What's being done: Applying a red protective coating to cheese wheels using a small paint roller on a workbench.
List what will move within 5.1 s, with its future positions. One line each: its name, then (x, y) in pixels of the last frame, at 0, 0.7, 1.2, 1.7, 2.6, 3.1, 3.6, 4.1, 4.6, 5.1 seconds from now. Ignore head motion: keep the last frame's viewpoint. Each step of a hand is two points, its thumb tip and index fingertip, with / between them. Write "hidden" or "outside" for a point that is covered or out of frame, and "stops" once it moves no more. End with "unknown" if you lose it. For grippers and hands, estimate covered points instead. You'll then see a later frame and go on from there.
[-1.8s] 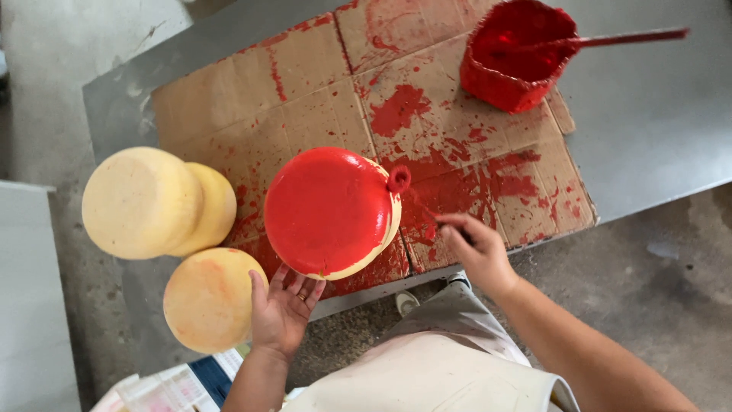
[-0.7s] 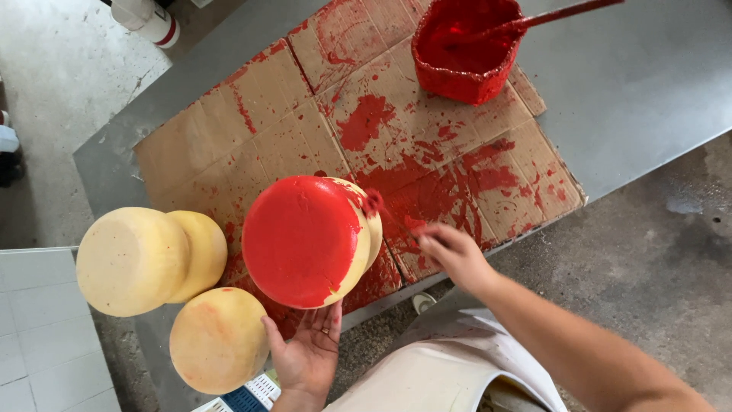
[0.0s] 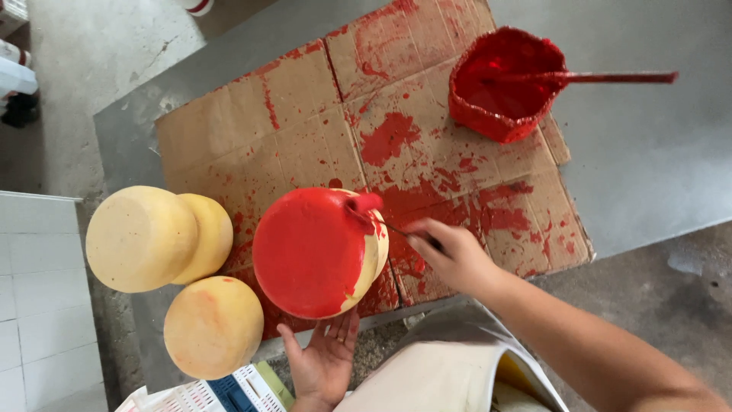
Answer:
small paint roller: (365, 206) (356, 178) (340, 179) (313, 181) (395, 234) (395, 228) (388, 218) (373, 203) (381, 226) (382, 224)
left hand: (276, 327)/(331, 312) (259, 323)/(311, 310) (283, 322)/(332, 303) (286, 327)/(333, 306) (273, 335)/(316, 314) (293, 324)/(341, 305) (298, 327)/(343, 304) (301, 333)/(339, 318) (298, 330)/(335, 315) (297, 336)/(334, 322)
right hand: (410, 244)/(401, 235) (411, 206)/(402, 208) (403, 199)/(394, 204) (373, 197)/(366, 199) (447, 254)/(437, 256) (449, 252)/(438, 253) (442, 243)/(431, 246) (424, 232)/(414, 232) (436, 261)/(430, 253) (438, 255)/(427, 253)

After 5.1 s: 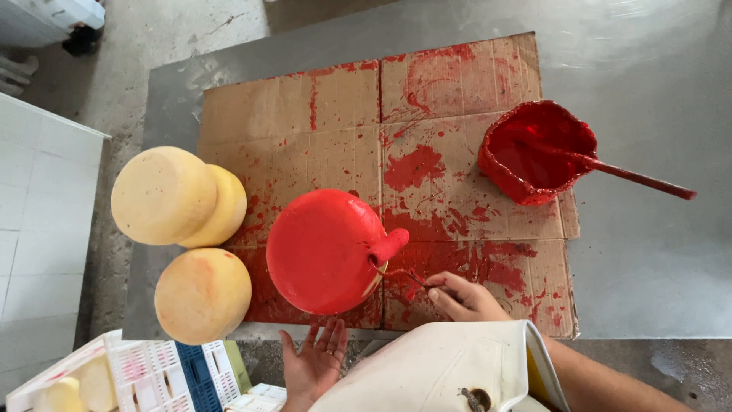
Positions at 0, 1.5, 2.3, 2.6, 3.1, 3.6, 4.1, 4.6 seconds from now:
small paint roller: (388, 247) (404, 262) (379, 290) (386, 249) (374, 248) (377, 253) (354, 308) (396, 276)
left hand: (280, 327)/(316, 324) (262, 332)/(299, 328) (251, 315)/(287, 321) (250, 315)/(288, 321) (250, 324)/(286, 332) (244, 337)/(280, 342) (236, 342)/(271, 345) (237, 342)/(271, 345)
right hand: (431, 291)/(422, 286) (424, 292)/(430, 316) (396, 332)/(400, 358) (400, 300)/(403, 322) (388, 300)/(402, 323) (387, 305)/(391, 328) (372, 365)/(384, 364) (414, 339)/(420, 339)

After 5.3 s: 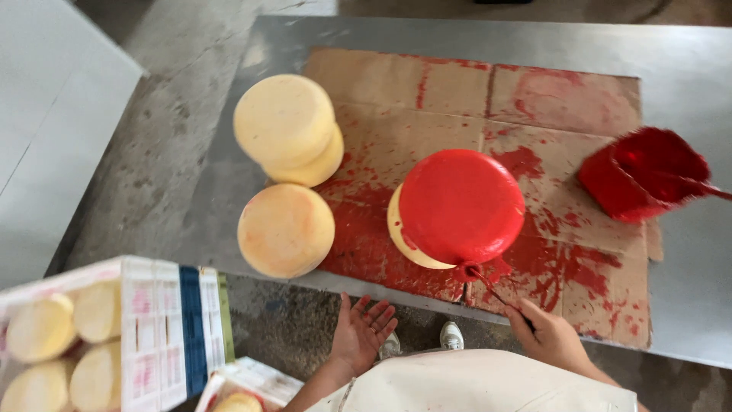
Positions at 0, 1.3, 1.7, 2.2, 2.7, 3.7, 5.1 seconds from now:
small paint roller: (471, 271) (412, 235) (460, 270) (502, 260) (436, 259) (504, 256) (499, 254)
left hand: (341, 293)/(370, 298) (328, 296)/(352, 301) (336, 296)/(359, 303) (360, 291)/(383, 299) (382, 289)/(404, 295) (394, 308)/(418, 307) (388, 318)/(411, 319)
right hand: (503, 313)/(504, 309) (437, 284)/(436, 286) (491, 309)/(490, 297) (545, 290)/(540, 288) (487, 285)/(491, 288) (553, 264)/(540, 263) (548, 271)/(540, 268)

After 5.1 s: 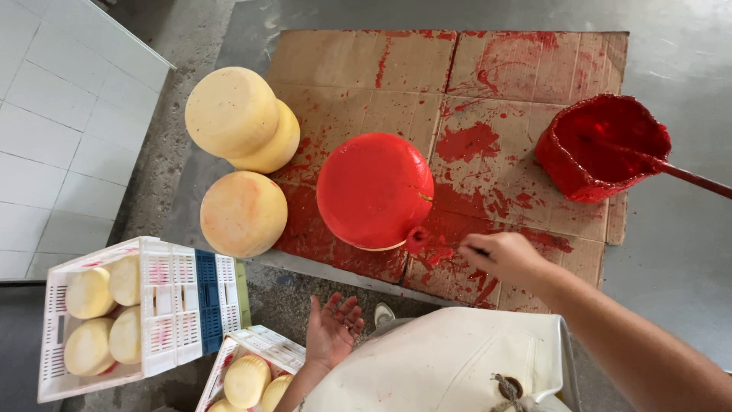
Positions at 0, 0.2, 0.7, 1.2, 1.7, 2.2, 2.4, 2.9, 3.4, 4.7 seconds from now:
small paint roller: (416, 239) (375, 261) (431, 230) (395, 254) (385, 256) (418, 241) (372, 259) (439, 204) (431, 229) (385, 260)
left hand: (313, 297)/(339, 298) (316, 295)/(342, 295) (314, 301)/(340, 301) (319, 299)/(345, 299) (314, 301)/(340, 301) (316, 301)/(342, 302) (323, 296)/(349, 298) (311, 290)/(335, 289) (282, 163)/(318, 172) (298, 264)/(331, 258)
right hand: (460, 256)/(459, 253) (427, 273)/(432, 272) (472, 249)/(474, 248) (441, 262)/(440, 259) (430, 262)/(434, 260) (461, 250)/(463, 246) (420, 262)/(427, 260) (485, 230)/(490, 230) (460, 267)/(465, 270) (424, 283)/(431, 277)

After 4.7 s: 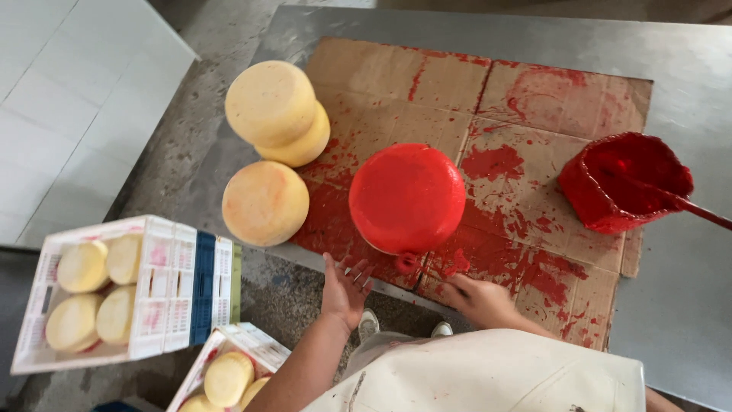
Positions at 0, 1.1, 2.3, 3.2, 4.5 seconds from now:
small paint roller: (407, 263) (374, 260) (374, 250) (353, 227) (405, 260)
left hand: (323, 255)/(352, 255) (282, 296)/(311, 299) (259, 301)/(288, 305) (261, 305)/(288, 311) (281, 294)/(305, 305)
right hand: (444, 290)/(450, 285) (411, 290)/(414, 297) (394, 289)/(402, 289) (370, 268)/(380, 266) (429, 298)/(433, 290)

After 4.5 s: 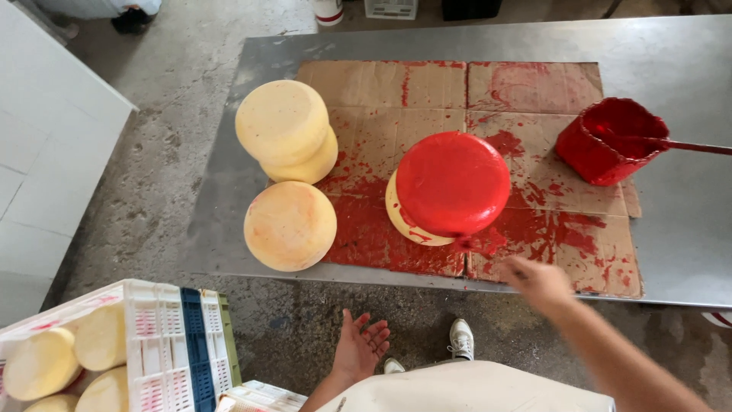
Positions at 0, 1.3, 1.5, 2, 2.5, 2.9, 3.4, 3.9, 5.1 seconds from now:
small paint roller: (463, 244) (514, 219) (488, 242) (397, 204) (517, 229) (560, 184) (466, 164) (642, 117) (624, 154)
left hand: (343, 311)/(368, 317) (352, 311)/(376, 315) (343, 315)/(367, 317) (310, 338)/(338, 334) (311, 325)/(338, 324) (354, 287)/(379, 292) (385, 268)/(407, 270) (379, 270)/(404, 272) (396, 244)/(413, 245)
right hand: (502, 271)/(498, 265) (552, 250)/(554, 243) (525, 267)/(529, 264) (414, 242)/(419, 241) (546, 273)/(548, 277) (580, 230)/(581, 223) (523, 194)/(500, 176) (679, 164)/(673, 158) (633, 199)/(631, 196)

